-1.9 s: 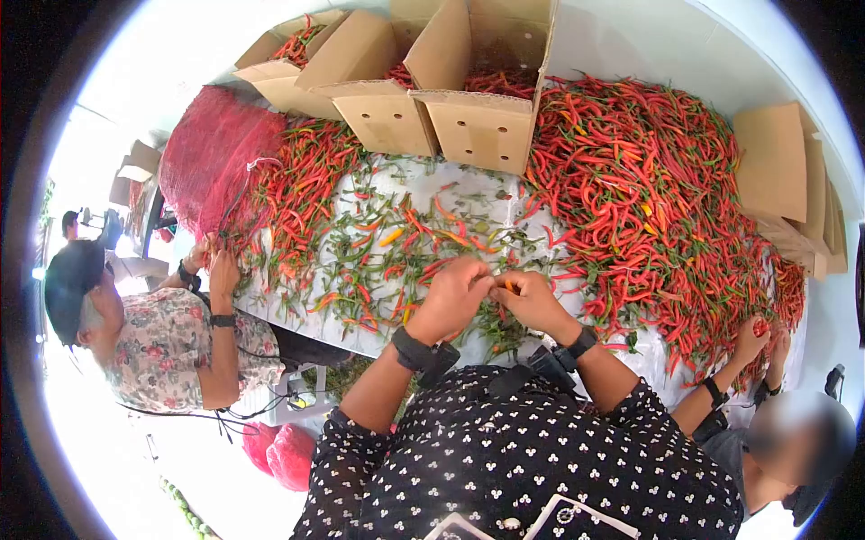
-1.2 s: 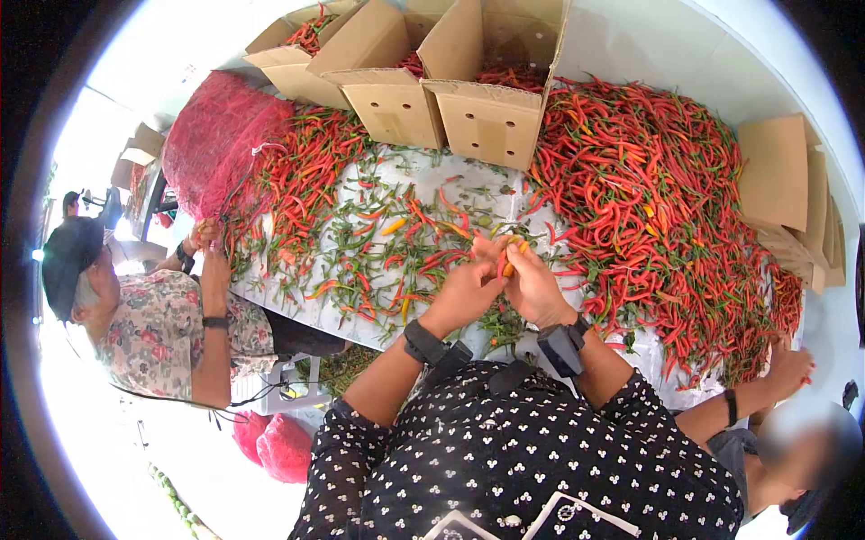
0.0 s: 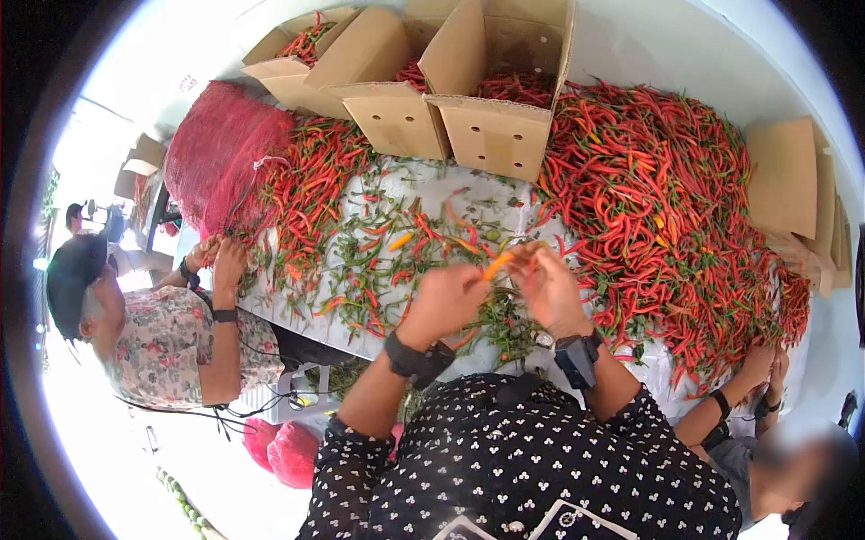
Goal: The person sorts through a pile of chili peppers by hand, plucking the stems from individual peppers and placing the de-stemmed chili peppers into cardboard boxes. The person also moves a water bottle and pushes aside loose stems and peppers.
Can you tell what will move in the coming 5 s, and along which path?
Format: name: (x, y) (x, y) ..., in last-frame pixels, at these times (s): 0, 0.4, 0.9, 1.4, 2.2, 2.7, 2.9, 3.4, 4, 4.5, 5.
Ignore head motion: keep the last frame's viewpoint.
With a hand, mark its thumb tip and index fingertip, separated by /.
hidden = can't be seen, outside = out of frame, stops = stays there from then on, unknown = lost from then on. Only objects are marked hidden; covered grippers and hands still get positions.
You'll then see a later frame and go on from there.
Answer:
yellow-orange chili pepper: (497, 265) (464, 58) hidden hidden hidden hidden hidden hidden hidden hidden hidden
short red chili pepper: hidden hidden (466, 246) (470, 245) (444, 174) hidden hidden hidden hidden hidden hidden
handful of orange chili peppers: hidden (539, 263) (530, 263) (525, 269) (483, 181) (470, 250) (475, 282) (514, 282) (483, 299) (486, 315) (511, 317)
left hand: (481, 283)/(475, 284) (459, 82)/(445, 93) (462, 260)/(462, 252) (465, 261)/(461, 252) (441, 275)/(433, 271) (416, 270)/(427, 269) (441, 278)/(445, 282) (422, 279)/(412, 295) (469, 319)/(462, 318) (467, 302)/(468, 307) (467, 314)/(459, 307)
right hand: (540, 253)/(529, 250) (536, 269)/(529, 266) (518, 262)/(517, 272) (511, 269)/(506, 275) (445, 194)/(442, 191) (448, 257)/(447, 256) (448, 295)/(449, 297) (504, 289)/(504, 283) (472, 304)/(467, 301) (474, 325)/(468, 328) (504, 301)/(500, 302)

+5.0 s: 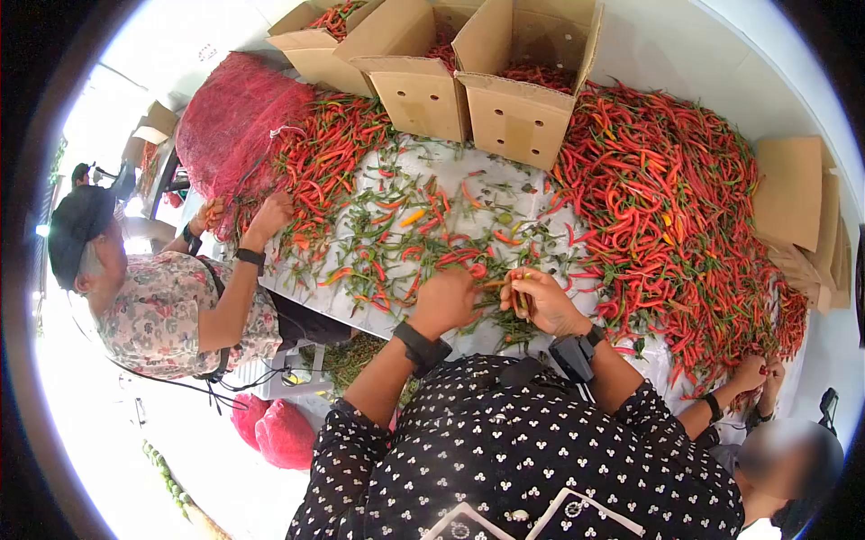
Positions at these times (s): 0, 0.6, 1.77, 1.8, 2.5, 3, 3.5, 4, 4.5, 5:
handful of orange chili peppers: (519, 297) (520, 285) (523, 268) (527, 266) (526, 288) (520, 281) (514, 286) (513, 267) (507, 277) (512, 293)
left hand: (475, 292)/(467, 285) (470, 319)/(458, 315) (459, 288)/(451, 292) (458, 290)/(448, 295) (434, 260)/(435, 246) (451, 270)/(453, 261) (450, 280)/(453, 266) (466, 265)/(462, 258) (465, 282)/(464, 275) (456, 311)/(459, 293)
right hand: (514, 280)/(509, 281) (516, 279)/(514, 284) (512, 269)/(509, 278) (516, 265)/(513, 275) (517, 279)/(514, 284) (511, 280)/(510, 278) (505, 286)/(505, 284) (492, 272)/(490, 266) (494, 276)/(488, 279) (494, 296)/(496, 298)

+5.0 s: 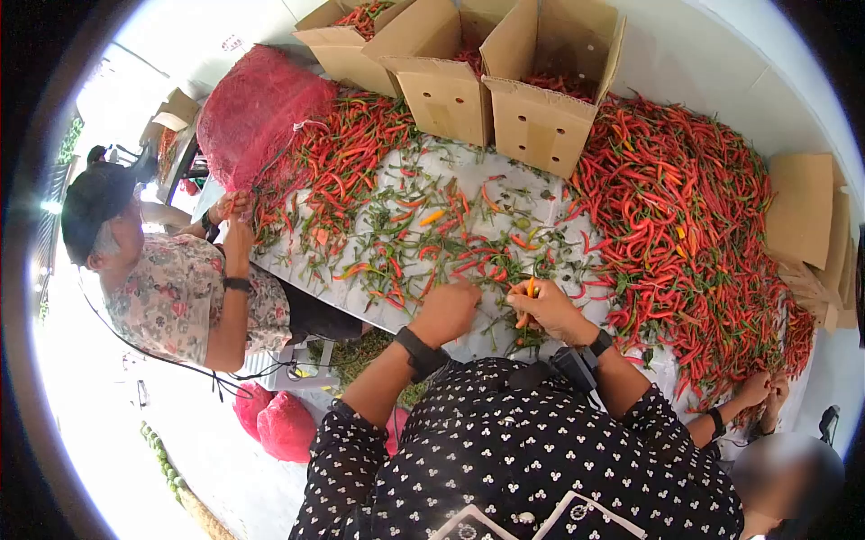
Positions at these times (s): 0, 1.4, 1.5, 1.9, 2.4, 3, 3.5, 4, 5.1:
handful of orange chili peppers: (527, 297) (547, 281) (545, 281) (549, 279) (529, 265) (550, 273) (579, 44) hidden hidden
left hand: (471, 311)/(475, 295) (458, 240)/(464, 242) (473, 247)/(471, 241) (475, 264)/(472, 255) (493, 266)/(494, 265) (490, 293)/(485, 287) (505, 309)/(498, 300) (497, 278)/(497, 278) (504, 287)/(497, 279)
right hand: (510, 299)/(511, 300) (548, 265)/(537, 259) (548, 262)/(531, 253) (554, 262)/(534, 256) (506, 269)/(505, 264) (537, 263)/(534, 261) (578, 32)/(576, 26) (507, 260)/(503, 267) (531, 283)/(528, 289)

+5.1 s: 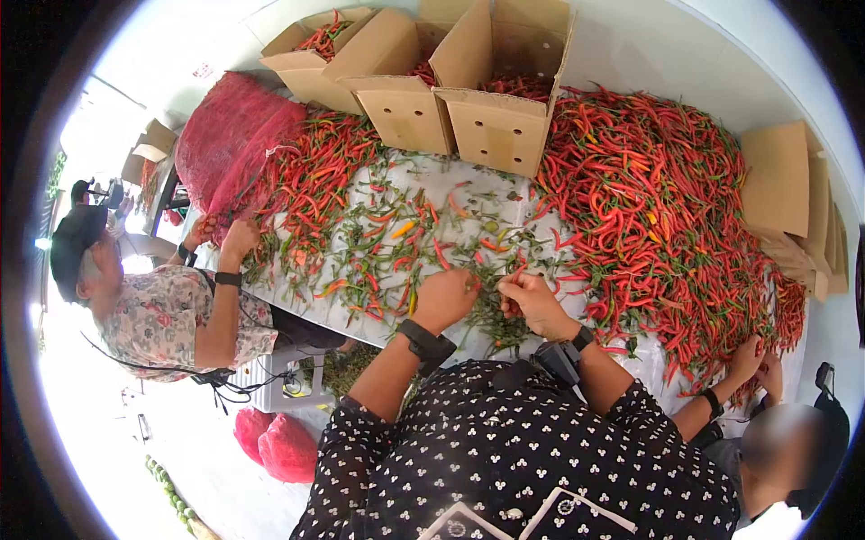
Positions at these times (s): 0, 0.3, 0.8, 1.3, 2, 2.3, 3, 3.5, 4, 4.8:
green chili pepper: hidden hidden hidden (421, 292) hidden hidden hidden hidden (416, 261) (422, 262)
handful of red chili peppers: hidden hidden (470, 292) (436, 280) (457, 274) (457, 273) (457, 271) (456, 269) (433, 282) (438, 269)
handful of orange-red chili peppers: (511, 278) (497, 282) (487, 284) (492, 264) (489, 257) (489, 257) (510, 263) (488, 256) (507, 271) (506, 273)
left hand: (477, 291)/(470, 283) (474, 303)/(471, 292) (470, 300)/(467, 282) (430, 275)/(440, 268) (466, 284)/(465, 286) (476, 282)/(474, 288) (461, 253)/(459, 244) (471, 279)/(467, 279) (440, 260)/(444, 263) (465, 290)/(464, 278)
right hand: (502, 284)/(500, 289) (485, 296)/(491, 292) (480, 298)/(489, 285) (484, 270)/(478, 270) (483, 266)/(477, 265) (480, 265)/(477, 266) (509, 261)/(501, 265) (477, 272)/(479, 266) (487, 277)/(500, 286) (490, 281)/(493, 287)

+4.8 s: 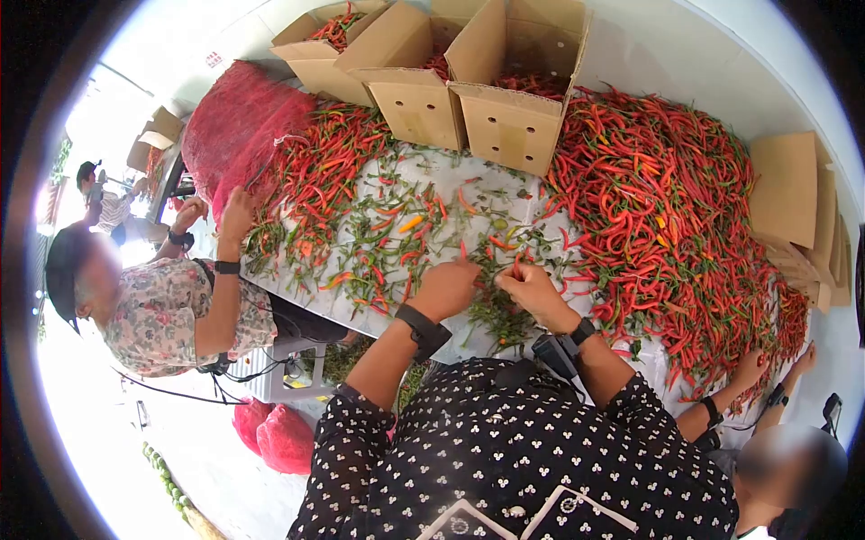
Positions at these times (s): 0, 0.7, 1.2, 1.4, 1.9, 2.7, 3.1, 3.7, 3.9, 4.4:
green chili pepper: (430, 258) (436, 259) (403, 245) (391, 240) (345, 113) (393, 76) (350, 157) hidden hidden hidden
handful of red chili peppers: (446, 265) (451, 253) (408, 237) (396, 218) (353, 94) hidden hidden hidden hidden hidden
handful of orange-red chili peppers: (514, 271) (487, 256) (452, 246) (448, 234) (489, 230) (522, 261) (515, 268) (539, 266) (522, 251) (502, 223)
left hand: (472, 287)/(472, 275) (465, 259)/(465, 256) (402, 221)/(413, 231) (384, 199)/(405, 200) (345, 77)/(360, 76) (389, 37)/(400, 39) (339, 132)/(341, 138) (398, 137)/(398, 129) (454, 197)/(461, 184) (440, 208)/(443, 208)
right hand: (498, 279)/(500, 285) (472, 269)/(475, 272) (441, 262)/(455, 268) (434, 239)/(447, 247) (477, 235)/(482, 239) (506, 260)/(510, 268) (503, 267)/(505, 275) (542, 259)/(532, 268) (517, 253)/(519, 258) (496, 222)/(502, 224)

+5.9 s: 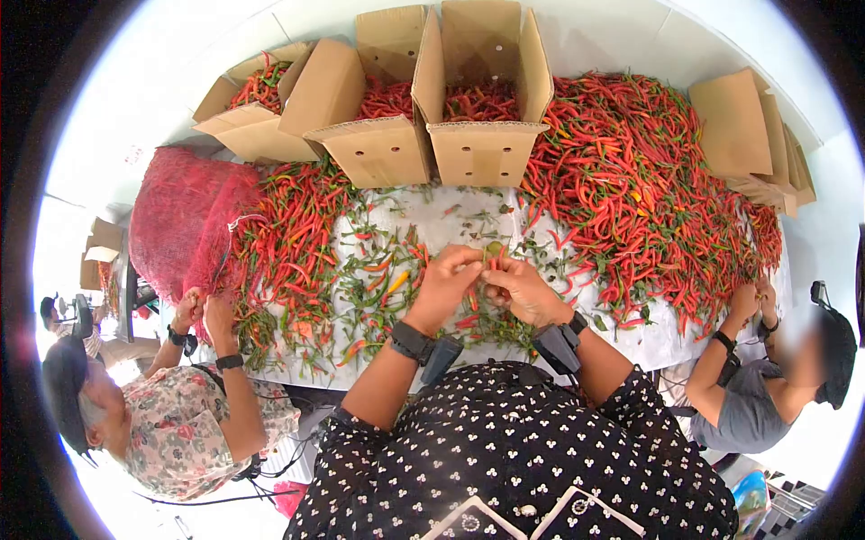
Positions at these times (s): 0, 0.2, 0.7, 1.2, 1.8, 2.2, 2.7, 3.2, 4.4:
handful of orange-red chili peppers: (496, 265) (500, 268) (515, 279) (518, 288) (512, 287) (515, 290) (492, 285) (486, 300) (508, 289)
left hand: (475, 262)/(484, 257) (477, 266)/(472, 266) (464, 299)/(467, 291) (487, 309)/(479, 305) (482, 285)/(482, 282) (474, 275)/(479, 271) (450, 297)/(449, 274) (467, 316)/(464, 262) (421, 315)/(431, 311)
right hand: (484, 269)/(486, 271) (484, 282)/(490, 287) (513, 279)/(504, 277) (513, 270)/(514, 275) (494, 297)/(498, 300) (495, 310)/(496, 309) (476, 296)/(475, 296) (477, 307)/(478, 305) (490, 300)/(498, 313)

